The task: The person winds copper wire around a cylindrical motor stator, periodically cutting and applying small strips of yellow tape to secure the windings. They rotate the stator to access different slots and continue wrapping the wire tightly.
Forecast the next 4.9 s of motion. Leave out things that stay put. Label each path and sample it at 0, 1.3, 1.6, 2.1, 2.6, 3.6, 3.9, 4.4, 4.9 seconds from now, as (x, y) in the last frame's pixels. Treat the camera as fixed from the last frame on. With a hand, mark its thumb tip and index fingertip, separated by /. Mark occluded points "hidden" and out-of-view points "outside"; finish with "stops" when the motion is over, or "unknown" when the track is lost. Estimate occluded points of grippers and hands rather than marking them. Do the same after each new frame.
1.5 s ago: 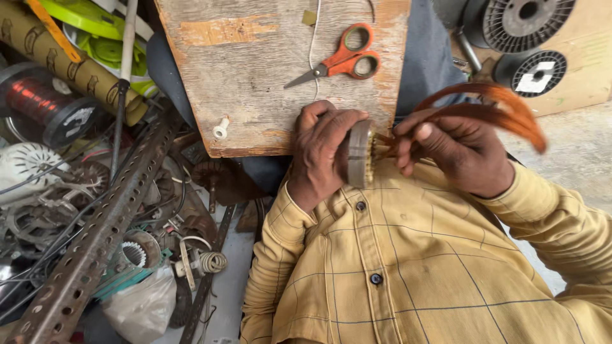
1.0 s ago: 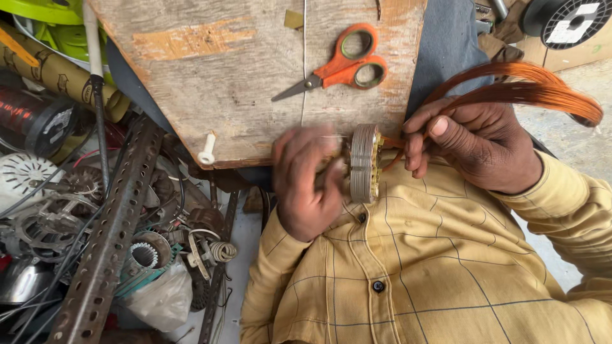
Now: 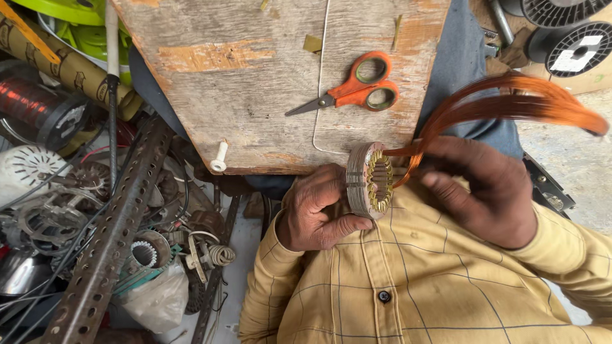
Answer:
cylindrical motor stator: (369, 180) (361, 179) (361, 179) (364, 182) (368, 182) (378, 187) (381, 186) (366, 182) (356, 188)
copper wire coil: (507, 105) (506, 121) (503, 119) (503, 121) (501, 130) (462, 160) (465, 160) (451, 168) (436, 183)
left hand: (370, 228)/(366, 189) (366, 224)/(363, 186) (365, 225)/(362, 185) (367, 226)/(366, 187) (371, 227)/(366, 194) (350, 201)/(365, 186) (375, 191)/(377, 179) (367, 189)/(374, 167) (354, 196)/(351, 177)
right hand: (431, 179)/(429, 152) (403, 189)/(393, 168) (401, 190)/(393, 168) (408, 190)/(401, 168) (441, 162)/(416, 146) (395, 203)/(394, 186) (392, 206)/(390, 186) (396, 197)/(396, 175) (388, 203)/(379, 185)

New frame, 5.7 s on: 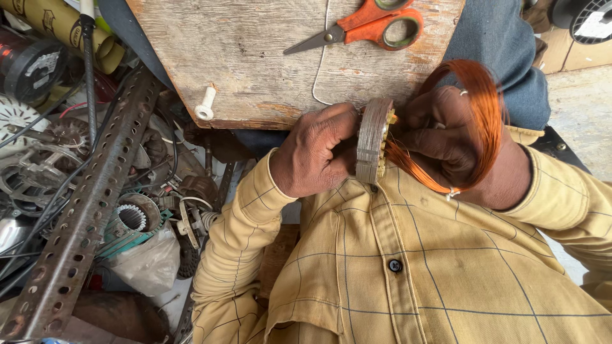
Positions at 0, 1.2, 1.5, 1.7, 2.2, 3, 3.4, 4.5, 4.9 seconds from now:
cylindrical motor stator: (374, 140) (361, 138) (365, 138) (363, 140) (359, 138) (362, 140) (358, 141) (358, 139) (347, 141)
copper wire coil: (469, 124) (452, 125) (451, 119) (452, 120) (443, 119) (448, 120) (447, 121) (449, 123) (426, 123)
left hand: (356, 147)/(362, 134) (337, 150)/(346, 134) (348, 148)/(350, 133) (342, 155)/(347, 137) (336, 151)/(342, 135) (343, 154)/(344, 123) (346, 152)/(343, 104) (350, 153)/(340, 95) (338, 161)/(320, 123)
right hand: (391, 145)/(393, 137) (390, 150)/(391, 141) (381, 148)/(389, 133) (382, 154)/(386, 139) (383, 151)/(382, 140) (384, 155)/(390, 139) (385, 156)/(393, 138) (391, 161)/(393, 142) (391, 162)/(386, 151)

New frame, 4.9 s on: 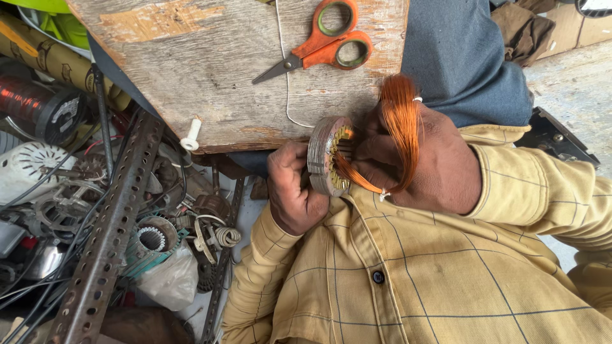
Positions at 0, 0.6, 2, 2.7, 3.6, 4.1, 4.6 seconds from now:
cylindrical motor stator: (331, 156) (335, 154) (332, 157) (331, 157) (334, 155) (340, 153) (348, 157)
copper wire coil: (400, 134) (404, 131) (395, 127) (388, 132) (391, 127) (396, 128) (413, 131)
left hand: (325, 175)/(302, 142) (320, 158)/(314, 149) (322, 168)/(327, 154) (330, 168)/(319, 151) (326, 176)/(317, 163) (325, 163)/(319, 156) (329, 166)/(324, 162)
right hand: (371, 174)/(364, 164) (364, 168)/(362, 153) (368, 172)/(365, 154) (357, 170)/(356, 160) (357, 176)/(353, 162) (360, 167)/(360, 157) (377, 166)/(369, 158)

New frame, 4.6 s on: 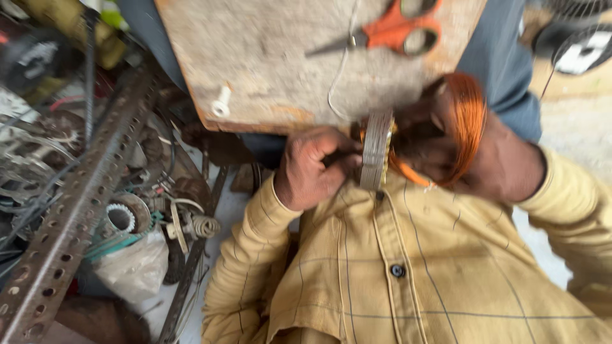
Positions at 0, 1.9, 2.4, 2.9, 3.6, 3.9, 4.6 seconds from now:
cylindrical motor stator: (377, 149) (328, 148) (323, 131) (339, 130) (337, 123) (346, 124) (346, 124)
copper wire coil: (459, 129) (403, 127) (361, 86) (371, 104) (354, 117) stops
left hand: (355, 156)/(352, 150) (237, 104)/(229, 88) (334, 131)/(325, 85) (342, 148)/(325, 81) (238, 117)/(216, 63) (213, 105)/(181, 66) outside

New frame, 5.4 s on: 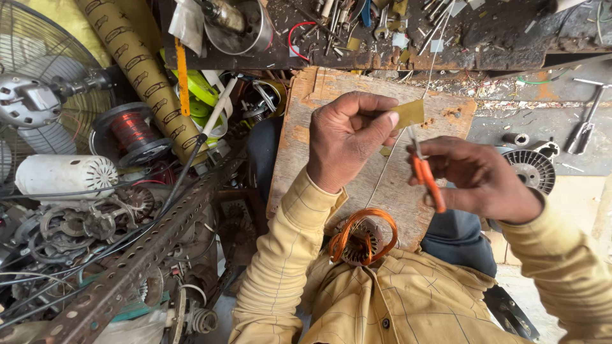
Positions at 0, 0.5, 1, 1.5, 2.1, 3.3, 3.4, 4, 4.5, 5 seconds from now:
orange-handled scissors: (425, 175) (406, 163) (407, 166) (406, 166) (405, 165) (411, 185) (414, 182) hidden hidden hidden
yellow tape strip: (407, 114) (405, 112) (409, 122) (391, 115) (388, 118) hidden hidden (384, 164) (382, 165) (373, 174)
left hand: (392, 118)/(393, 105) (391, 117)/(390, 105) (405, 128)/(406, 108) (382, 117)/(384, 104) (387, 121)/(387, 110) (350, 143)/(353, 136) (352, 147)/(355, 139) (375, 173)/(375, 158) (375, 171)/(371, 157) (369, 174)/(364, 162)
right hand: (439, 204)/(418, 152) (417, 190)/(401, 148) (418, 190)/(404, 149) (417, 190)/(404, 147) (412, 189)/(399, 150) (420, 194)/(413, 179) (416, 189)/(414, 172) (393, 174)/(390, 152) (389, 173)/(387, 158) (381, 172)/(381, 168)

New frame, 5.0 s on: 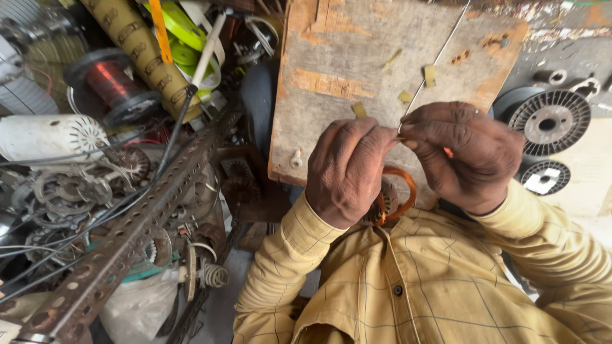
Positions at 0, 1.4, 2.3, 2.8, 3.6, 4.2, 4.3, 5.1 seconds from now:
cylindrical motor stator: (381, 204) (369, 201) (402, 182) (403, 182) (402, 182) (409, 183) (410, 183) (412, 195)
copper wire coil: (399, 192) (418, 199) (446, 203) (445, 202) (440, 201) (442, 206) (436, 204) (453, 192)
yellow tape strip: (399, 138) (453, 224) hidden hidden hidden hidden hidden hidden
left hand: (393, 138)/(390, 123) (373, 235)/(363, 183) (384, 213)/(395, 198) (385, 211)/(392, 195) (383, 209)/(389, 194) (388, 207)/(397, 194) (389, 206)/(400, 194) (389, 221)/(412, 173)
right hand: (410, 134)/(410, 130) (460, 223)/(467, 218) (410, 219)/(415, 207) (407, 217)/(407, 202) (408, 216)/(405, 197) (408, 224)/(396, 199) (407, 225)/(397, 201) (431, 222)/(417, 205)

